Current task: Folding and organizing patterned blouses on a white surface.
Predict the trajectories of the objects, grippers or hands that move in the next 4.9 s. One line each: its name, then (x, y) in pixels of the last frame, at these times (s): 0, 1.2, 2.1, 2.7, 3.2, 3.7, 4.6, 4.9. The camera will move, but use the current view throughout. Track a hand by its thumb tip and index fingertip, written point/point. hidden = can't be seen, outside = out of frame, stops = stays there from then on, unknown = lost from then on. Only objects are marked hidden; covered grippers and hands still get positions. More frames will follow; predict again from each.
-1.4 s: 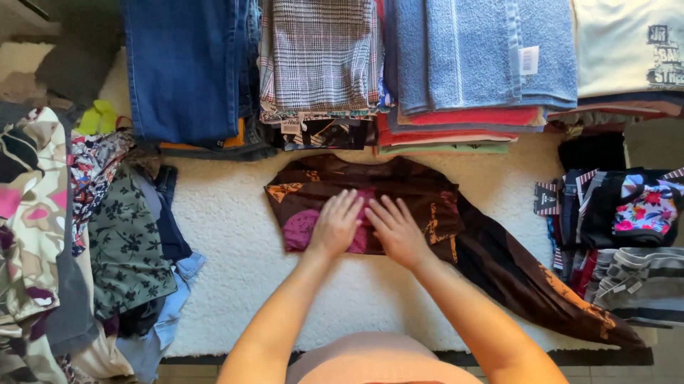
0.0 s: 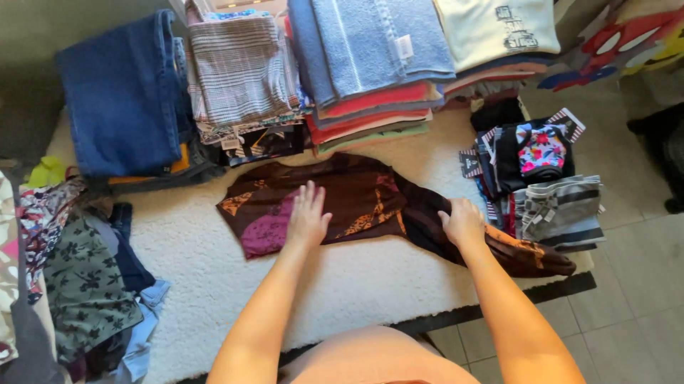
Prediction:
brown blouse with orange and magenta print: (337, 205) (349, 207) (356, 207) (345, 204) (342, 204) (344, 209) (330, 235) (330, 222)
left hand: (330, 216)/(322, 188) (405, 222)/(388, 187) (404, 220)/(387, 185) (405, 222)/(390, 187) (404, 221)/(395, 188) (409, 216)/(393, 187) (416, 166)/(419, 163) (343, 178)/(348, 174)
right hand: (440, 214)/(449, 202) (568, 288)/(558, 266) (640, 259)/(636, 254) (611, 248)/(588, 243) (622, 255)/(627, 243) (618, 240)/(611, 230) (353, 282)/(360, 245) (364, 220)/(352, 212)

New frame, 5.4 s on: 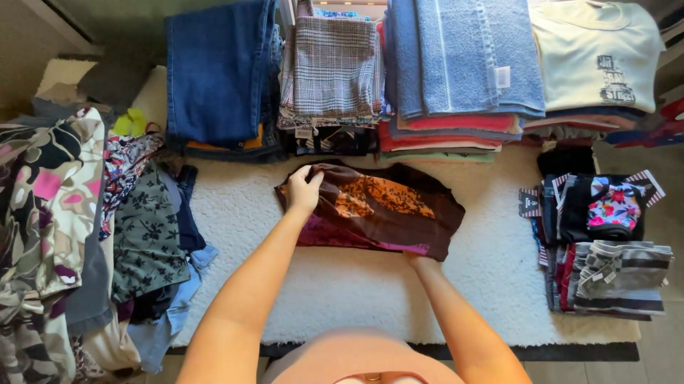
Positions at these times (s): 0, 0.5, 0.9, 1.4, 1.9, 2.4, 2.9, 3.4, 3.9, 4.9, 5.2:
brown blouse with orange and magenta print: (372, 209) (362, 206) (356, 207) (359, 207) (358, 207) (356, 206) (356, 198) (356, 206) (356, 206) (362, 210) (362, 205)
left hand: (321, 171)/(320, 168) (300, 195)/(294, 192) (296, 194)/(293, 198) (292, 188)/(290, 187) (296, 182)/(293, 181) (296, 187)/(292, 185) (372, 206)/(377, 203) (348, 225)/(339, 190) (342, 222)/(329, 188) (298, 192)/(290, 190) (290, 185)/(282, 184)
right hand: (400, 219)/(395, 212) (398, 244)/(396, 244) (437, 208)/(438, 200) (443, 193)/(444, 192) (431, 189)/(438, 182) (374, 238)/(379, 203) (377, 217)/(379, 200) (369, 233)/(375, 197) (377, 222)/(390, 189) (444, 204)/(448, 203) (443, 198)/(446, 196)

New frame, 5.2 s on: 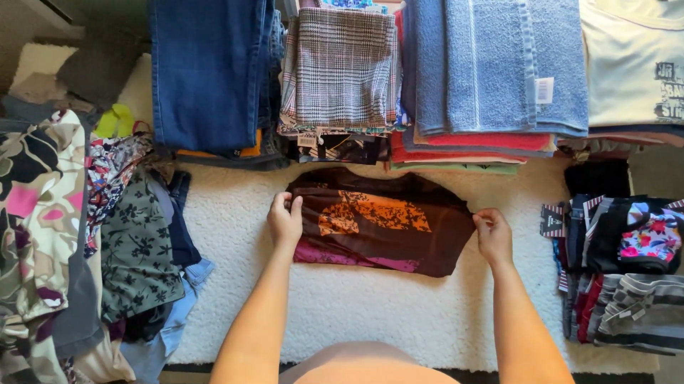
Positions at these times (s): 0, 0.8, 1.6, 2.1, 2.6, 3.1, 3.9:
brown blouse with orange and magenta print: (381, 222) (375, 224) (344, 220) (320, 220) (330, 222) (332, 222) (304, 240)
left hand: (301, 198)/(292, 196) (364, 243)/(347, 205) (417, 234)/(408, 222) (290, 214)/(300, 215) (313, 220)/(306, 223) (311, 226)/(289, 218) (289, 226)/(289, 213)
right hand: (473, 216)/(475, 214) (441, 233)/(455, 234) (389, 249)/(398, 221) (358, 269)/(356, 245) (355, 241)/(366, 236) (380, 264)/(389, 249) (442, 296)/(438, 295)

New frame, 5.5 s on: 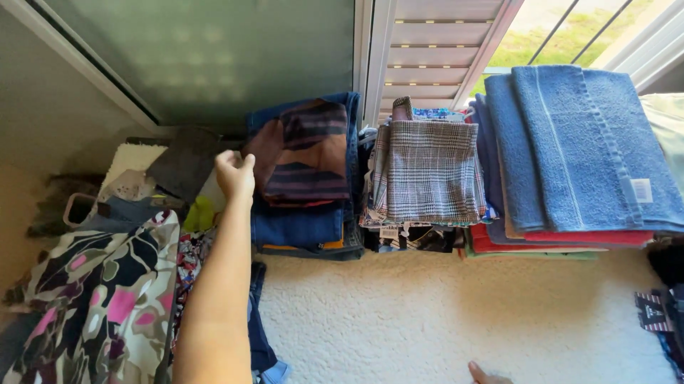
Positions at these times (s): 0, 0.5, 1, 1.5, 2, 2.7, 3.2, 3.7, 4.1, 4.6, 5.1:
brown blouse with orange and magenta print: (301, 153) (303, 156) (305, 136) stops
black floral tie-front blouse: (85, 299) (85, 299) (85, 299) (90, 314) (103, 305) outside outside outside outside outside (475, 383)
left hand: (252, 154)/(229, 151) (359, 175)/(342, 142) (221, 334)/(203, 314) outside outside outside outside outside outside outside outside

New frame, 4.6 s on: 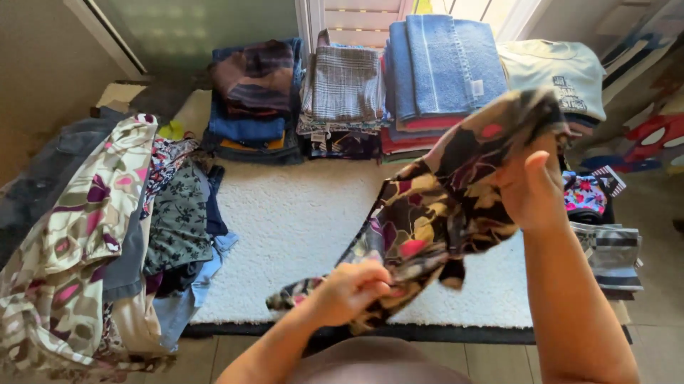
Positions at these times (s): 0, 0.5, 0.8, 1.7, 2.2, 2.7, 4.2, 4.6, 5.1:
black floral tie-front blouse: (433, 219) (363, 253) (360, 272) (368, 270) (373, 251) (383, 276) (368, 253) (371, 251) (375, 250)
left hand: (384, 289)/(385, 288) (344, 313)/(341, 309) (295, 317)/(296, 310) (331, 207)/(329, 204) (240, 186)/(230, 188) (191, 240)/(188, 252) (289, 287)/(280, 273) (363, 285)/(364, 278) (383, 289)/(395, 275)
right hand: (542, 155)/(516, 94) (399, 204)/(398, 199) (457, 264)/(461, 259) (458, 263)/(462, 265) (513, 265)/(502, 247) unknown

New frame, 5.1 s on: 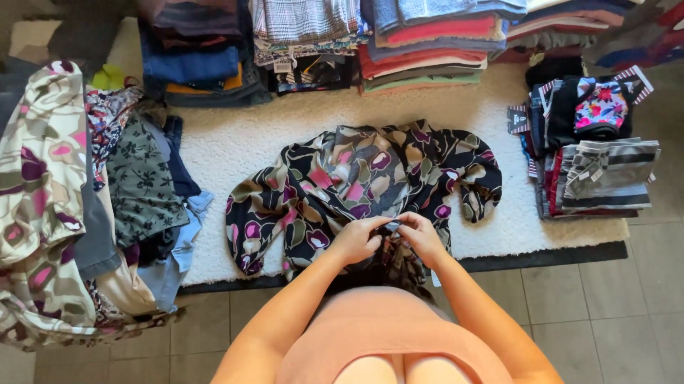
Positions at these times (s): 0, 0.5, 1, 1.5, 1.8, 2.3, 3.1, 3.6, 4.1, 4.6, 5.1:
black floral tie-front blouse: (366, 197) (369, 195) (366, 193) (367, 197) (365, 204) (364, 207) (366, 209) (368, 209) (369, 208) (365, 210) (371, 210)
left hand: (379, 237)/(391, 221) (382, 222)/(382, 220) (358, 202)/(357, 200) (357, 213)/(353, 209) (319, 201)/(324, 191) (336, 199)/(335, 196) (295, 181)/(328, 198) (324, 180)/(311, 178) (362, 204)/(331, 155) (418, 283)/(440, 272) (369, 247)/(375, 240)
right hand: (398, 228)/(392, 221) (400, 222)/(394, 219) (387, 235)/(390, 229) (402, 217)/(405, 225) (428, 215)/(426, 221) (414, 221)/(420, 223) (450, 220)/(432, 224) (474, 224)/(470, 213) (482, 216)/(478, 213) (413, 240)/(398, 245) (466, 242)/(422, 231)

